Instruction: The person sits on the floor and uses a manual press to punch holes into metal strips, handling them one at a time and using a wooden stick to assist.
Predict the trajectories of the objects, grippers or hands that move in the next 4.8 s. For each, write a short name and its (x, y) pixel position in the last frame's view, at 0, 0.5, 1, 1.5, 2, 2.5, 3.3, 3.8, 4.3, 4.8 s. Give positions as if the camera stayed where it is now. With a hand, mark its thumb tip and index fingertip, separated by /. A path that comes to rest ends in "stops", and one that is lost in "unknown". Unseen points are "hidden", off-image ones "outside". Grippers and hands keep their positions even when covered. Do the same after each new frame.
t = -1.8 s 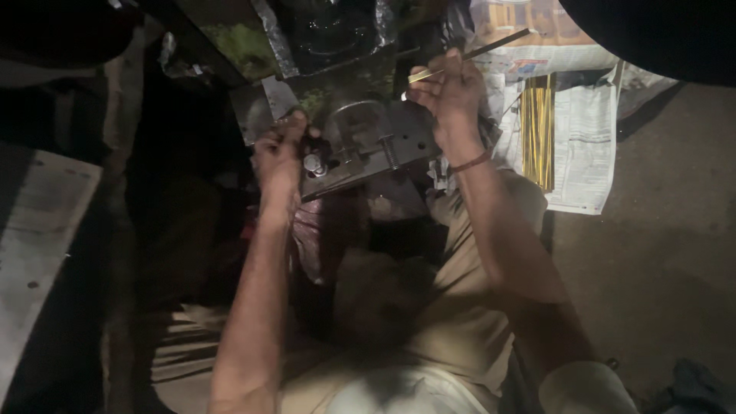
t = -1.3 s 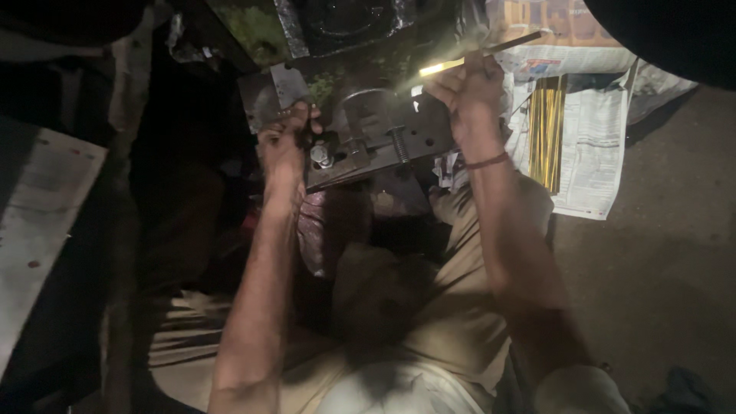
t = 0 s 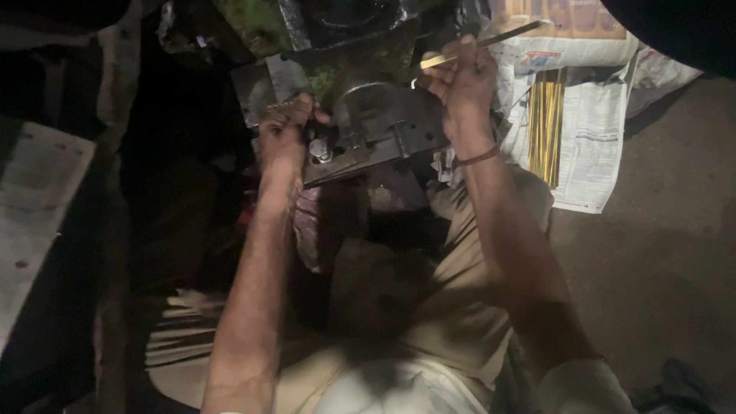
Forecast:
left hand: (303, 96)/(315, 108) (294, 103)/(301, 111) (296, 104)/(301, 120) (303, 100)/(305, 111) (297, 102)/(309, 112) (295, 103)/(303, 111) (303, 96)/(312, 108) (297, 101)/(308, 111) (301, 100)/(313, 122) (305, 99)/(313, 117)

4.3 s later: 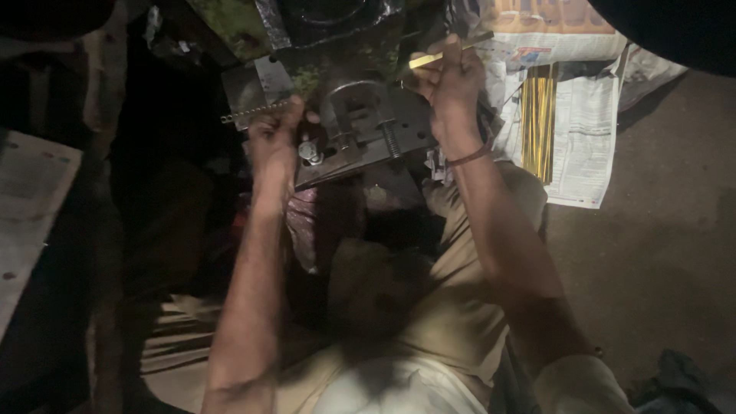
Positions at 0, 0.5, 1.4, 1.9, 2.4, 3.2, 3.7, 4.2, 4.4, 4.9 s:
brass strip with punched holes: (419, 62) (422, 60) (421, 59) (420, 61) (277, 108) (274, 109) stops
left hand: (295, 98)/(308, 121) (299, 97)/(308, 115) (290, 99)/(303, 111) (297, 97)/(309, 110) (292, 97)/(303, 106) (291, 98)/(304, 108) (296, 98)/(308, 113) (289, 97)/(302, 108) (288, 97)/(301, 110) (292, 99)/(306, 118)

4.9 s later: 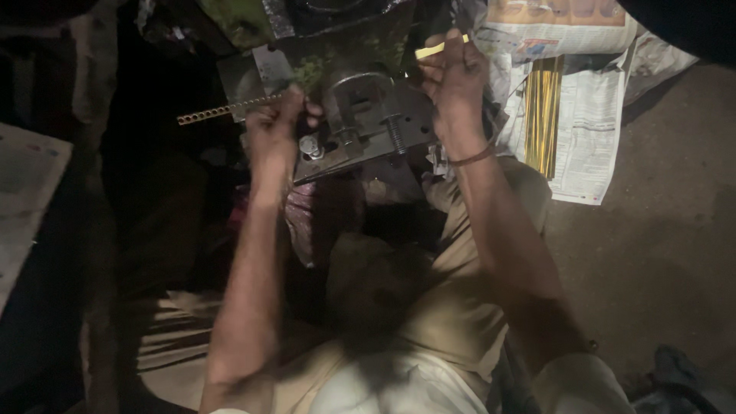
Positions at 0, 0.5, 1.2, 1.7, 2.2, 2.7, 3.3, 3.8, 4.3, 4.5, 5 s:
brass strip with punched holes: (269, 99) (268, 100) (265, 101) (265, 100) (262, 102) (262, 101) (261, 100) (260, 100) (255, 103) stops
right hand: (455, 31)/(434, 44) (452, 33)/(436, 43) (458, 29)/(438, 45) (454, 32)/(434, 45) (452, 34)/(439, 40) (446, 32)/(437, 45) (440, 35)/(431, 46) (436, 38)/(433, 45) (432, 33)/(432, 49) (432, 32)/(431, 57) (427, 34)/(425, 59)

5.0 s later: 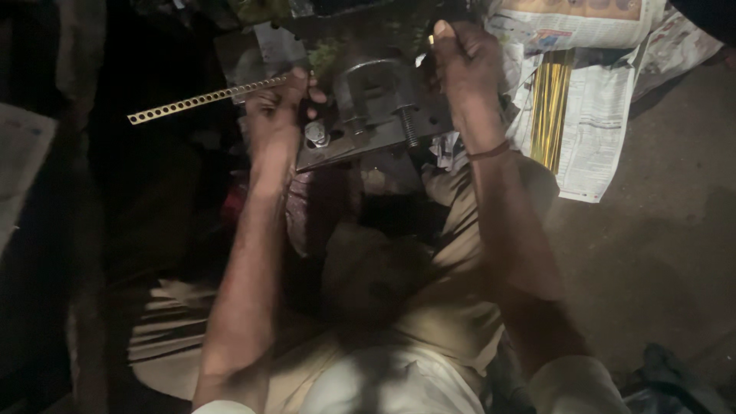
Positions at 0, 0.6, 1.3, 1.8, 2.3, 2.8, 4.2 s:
brass strip with punched holes: (253, 87) (253, 88) (245, 89) (243, 90) (237, 91) (234, 90) (223, 95)
right hand: (438, 25)/(435, 51) (440, 30)/(432, 47) (435, 34)/(431, 40) (432, 34)/(427, 48) (434, 34)/(427, 41) (429, 37)/(429, 46) (429, 45)/(426, 48)

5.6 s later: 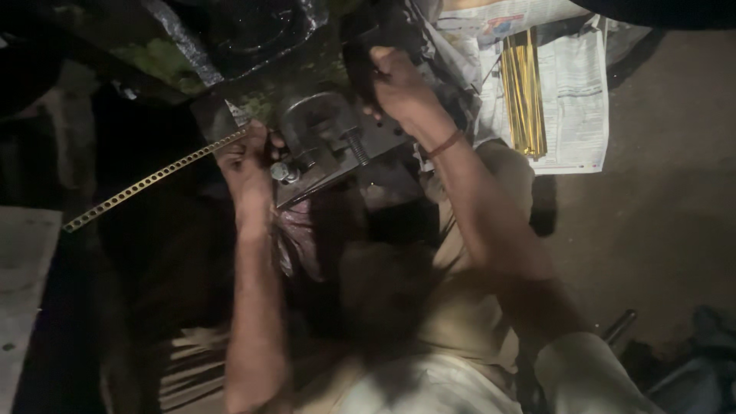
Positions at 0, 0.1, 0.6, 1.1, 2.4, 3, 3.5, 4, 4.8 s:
brass strip with punched holes: (182, 163) (182, 161) (180, 163) (174, 166) (196, 145) (194, 148) (152, 166) (165, 164) (162, 159)
plain brass strip: hidden hidden hidden hidden (535, 102) (540, 97) (552, 89) (576, 73) (533, 23)
left hand: (258, 121)/(266, 129) (258, 120)/(266, 129) (257, 124)/(265, 133) (262, 135)/(262, 132) (246, 131)/(219, 134) (248, 126)/(240, 129) (240, 122)/(255, 132) (243, 125)/(247, 134) (232, 125)/(235, 137)
right hand: (369, 71)/(367, 65) (369, 73)/(369, 61) (370, 79)/(365, 69) (369, 79)/(370, 62) (541, 148)/(544, 142) (540, 138)/(545, 142) (594, 150)/(585, 154) (524, 106)/(510, 105) (531, 117)/(543, 121)

